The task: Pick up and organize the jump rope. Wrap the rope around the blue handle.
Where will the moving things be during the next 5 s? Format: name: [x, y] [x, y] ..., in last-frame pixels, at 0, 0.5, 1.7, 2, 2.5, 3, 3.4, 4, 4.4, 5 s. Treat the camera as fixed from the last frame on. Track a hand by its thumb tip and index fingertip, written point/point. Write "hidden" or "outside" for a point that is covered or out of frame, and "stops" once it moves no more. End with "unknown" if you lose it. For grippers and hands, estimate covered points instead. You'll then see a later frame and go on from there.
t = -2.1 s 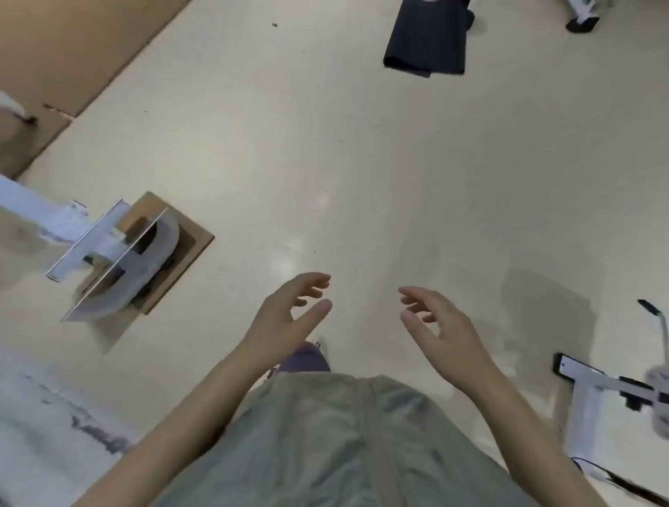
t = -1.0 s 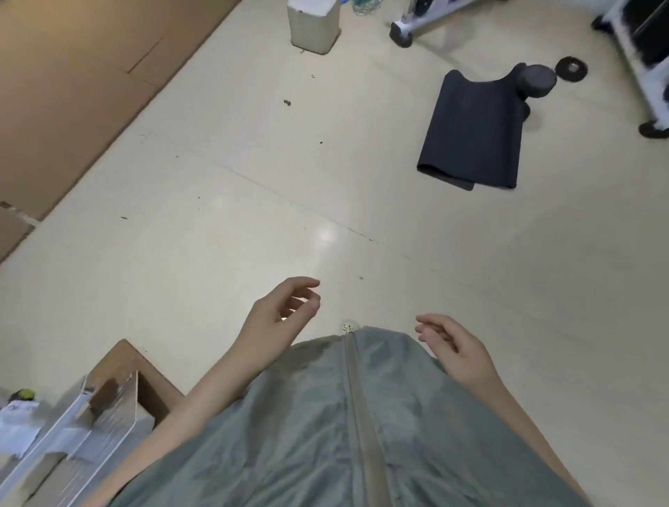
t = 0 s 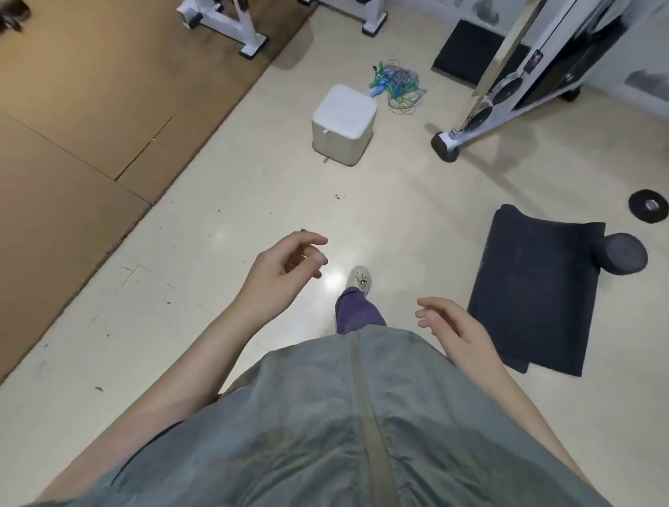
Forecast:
purple-and-white striped jump rope with blue handles: [395, 84] [395, 84] [395, 84] [395, 84] [395, 84] [395, 84] [395, 84] [396, 85] [407, 35] outside
tangled bunch of thin green, blue and pink jump ropes: [401, 91] [401, 91] [401, 91] [401, 91] [401, 91] [401, 91] [401, 91] [401, 91] [401, 41] outside
left hand: [316, 259]/[327, 247] [306, 35]/[314, 30] outside outside outside outside [407, 18]/[404, 21] [397, 70]/[397, 66] [410, 13]/[408, 12] outside
right hand: [426, 313]/[415, 303] [391, 27]/[382, 20] outside outside outside outside [415, 26]/[414, 30] [403, 74]/[407, 74] [416, 17]/[420, 23] outside

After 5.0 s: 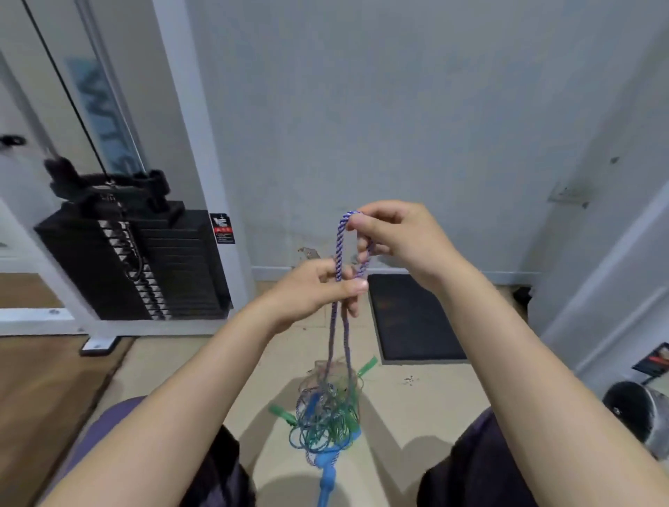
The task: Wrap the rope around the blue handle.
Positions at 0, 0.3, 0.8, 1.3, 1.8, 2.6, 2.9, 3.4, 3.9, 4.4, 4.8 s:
purple-and-white striped jump rope with blue handles: [339, 314] [311, 290] [346, 320] [335, 278] [343, 319] [353, 328] [362, 342] [372, 341] [359, 348] [369, 344] [365, 337]
tangled bunch of thin green, blue and pink jump ropes: [328, 413] [327, 400] [327, 376] [318, 370] [317, 383] [307, 376] [309, 359] [318, 376] [311, 376] [313, 371] [319, 380]
left hand: [365, 288]/[361, 288] [321, 277]/[308, 293] [350, 288]/[346, 304] [322, 276]/[315, 293] [332, 295]/[330, 310] [336, 300]/[331, 315] [330, 293]/[326, 305] [331, 323]/[330, 328] [344, 318]/[342, 321] [337, 316]/[331, 325] [338, 333]/[334, 336]
right hand: [351, 220]/[351, 230] [395, 225]/[426, 241] [331, 304]/[340, 293] [367, 276]/[381, 286] [349, 286]/[354, 299] [359, 278]/[365, 289] [356, 289]/[362, 294] [368, 272]/[375, 287] [346, 298]/[358, 310] [349, 302]/[358, 308] [358, 275]/[368, 292]

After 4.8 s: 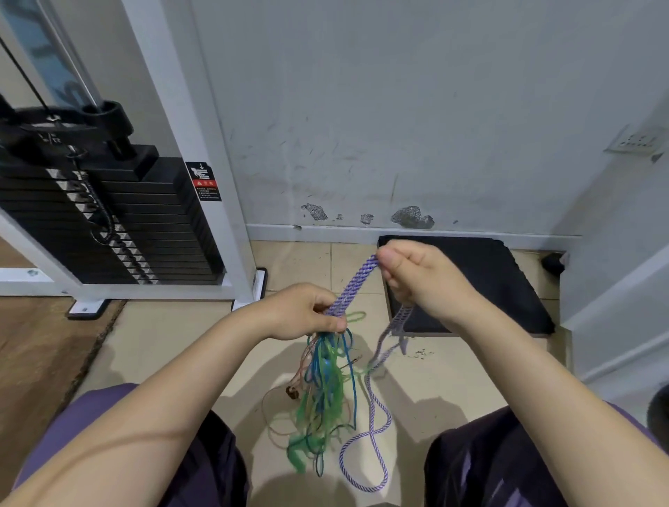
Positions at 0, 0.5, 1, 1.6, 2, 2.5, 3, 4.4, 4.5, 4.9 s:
purple-and-white striped jump rope with blue handles: [382, 335] [375, 346] [377, 335] [371, 346] [388, 352] [385, 347] [387, 345] [386, 366] [383, 358] [363, 342]
tangled bunch of thin green, blue and pink jump ropes: [320, 392] [317, 372] [320, 357] [309, 333] [338, 341] [345, 346] [331, 360] [316, 375] [321, 376] [323, 374]
left hand: [346, 325]/[341, 328] [352, 303]/[356, 304] [331, 296]/[324, 291] [327, 264]/[327, 267] [288, 247]/[286, 252] [354, 325]/[356, 274] [331, 295]/[321, 310] [356, 298]/[354, 298] [350, 309]/[348, 307] [357, 322]/[349, 297]
right hand: [375, 253]/[389, 277] [346, 292]/[366, 309] [400, 235]/[394, 257] [345, 306]/[348, 295] [383, 300]/[384, 286] [368, 268]/[372, 284] [381, 254]/[379, 271] [367, 270]/[381, 288] [380, 252]/[386, 274] [405, 233]/[403, 256]

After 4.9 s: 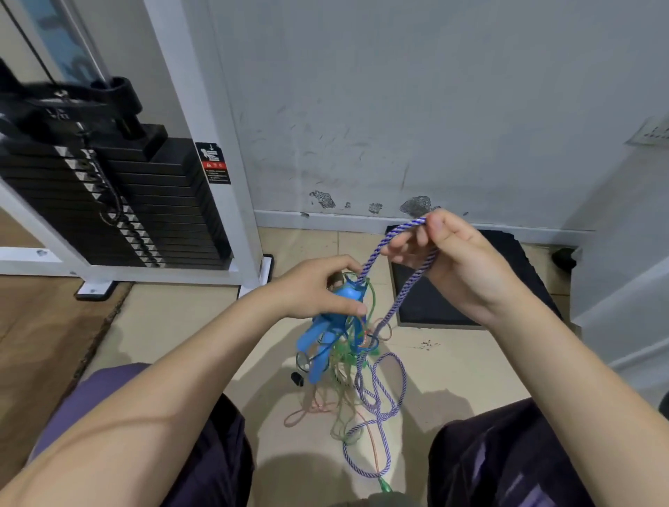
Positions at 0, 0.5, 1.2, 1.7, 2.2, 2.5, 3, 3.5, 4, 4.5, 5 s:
purple-and-white striped jump rope with blue handles: [376, 329] [385, 336] [373, 328] [371, 326] [371, 327] [372, 327] [376, 329] [383, 332] [385, 288] [374, 288] [353, 279]
tangled bunch of thin green, blue and pink jump ropes: [334, 361] [346, 365] [349, 358] [345, 358] [352, 362] [347, 362] [351, 363] [349, 361] [332, 379] stops
left hand: [369, 309]/[361, 284] [375, 297]/[340, 295] [366, 281]/[370, 271] [361, 264]/[346, 278] [368, 293]/[368, 279] [374, 295]/[367, 275] [374, 292]/[368, 270] [380, 294]/[362, 253] [363, 270]/[357, 260] [392, 320]/[380, 321] [370, 254]/[370, 257]
right hand: [425, 219]/[422, 242] [388, 260]/[391, 274] [378, 267]/[379, 273] [375, 269]/[378, 276] [371, 268]/[372, 273] [370, 268]/[373, 268] [380, 290]/[375, 277] [376, 277]/[379, 277] [385, 246]/[391, 249] [386, 243]/[380, 256] [376, 275]/[366, 283]

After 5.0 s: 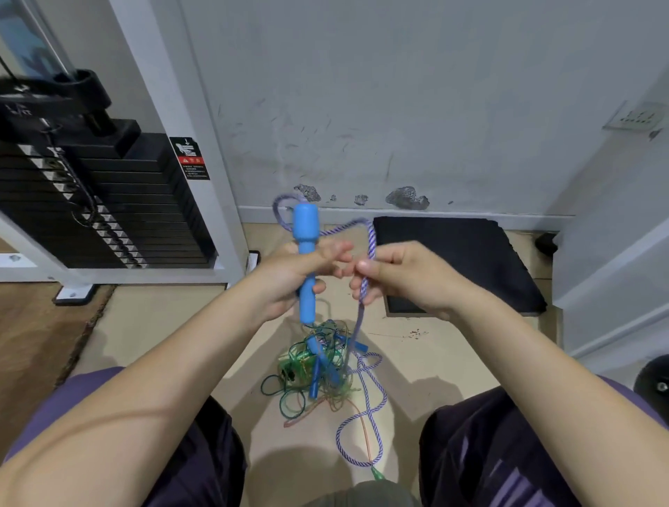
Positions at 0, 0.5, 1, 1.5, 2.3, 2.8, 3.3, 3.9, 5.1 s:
purple-and-white striped jump rope with blue handles: [334, 272] [331, 280] [343, 285] [351, 289] [313, 286] [324, 290] [329, 293] [319, 280] [325, 293]
left hand: [350, 246]/[351, 249] [334, 235]/[345, 240] [353, 264]/[351, 270] [366, 295]/[372, 297] [326, 252]/[316, 273] [354, 269]/[336, 292] [347, 263]/[336, 285] [321, 238]/[311, 260] [346, 266]/[330, 290]
right hand: [358, 267]/[348, 275] [346, 312]/[341, 311] [362, 258]/[358, 250] [378, 222]/[369, 237] [358, 257]/[365, 270] [329, 289]/[357, 290] [337, 280]/[347, 284] [389, 221]/[397, 243] [340, 292]/[351, 280]

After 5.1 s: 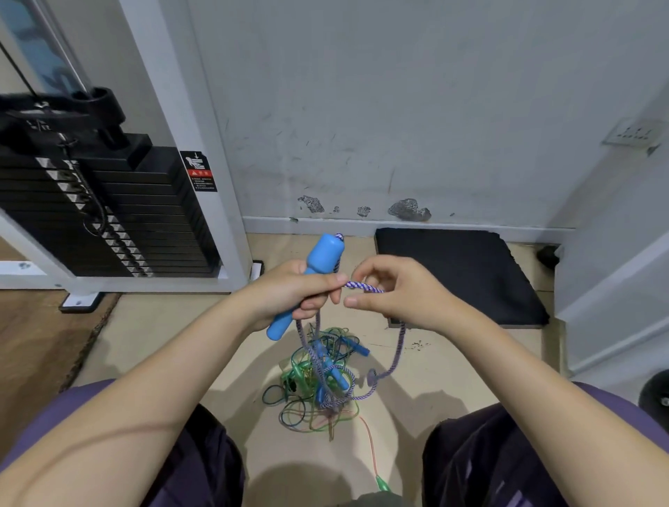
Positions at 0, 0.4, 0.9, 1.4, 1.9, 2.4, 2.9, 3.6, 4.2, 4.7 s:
purple-and-white striped jump rope with blue handles: [329, 303] [316, 269] [307, 279] [316, 285] [326, 293] [334, 299] [342, 298] [331, 301] [342, 314] [352, 307]
tangled bunch of thin green, blue and pink jump ropes: [313, 379] [309, 375] [305, 367] [299, 365] [299, 372] [298, 384] [305, 374] [314, 371] [318, 369] [340, 352]
left hand: [349, 277]/[334, 300] [284, 211]/[273, 233] [313, 230]/[297, 254] [328, 251]/[315, 273] [343, 264]/[333, 282] [355, 274]/[340, 293] [351, 284]/[345, 301] [345, 288]/[346, 300] [353, 300]/[350, 303] [340, 296]/[339, 287]
right hand: [344, 303]/[354, 290] [382, 242]/[394, 263] [377, 241]/[388, 261] [373, 246]/[392, 267] [359, 262]/[379, 285] [344, 288]/[361, 300] [350, 291]/[365, 251] [382, 230]/[384, 255] [352, 288]/[362, 305] [370, 263]/[374, 280]

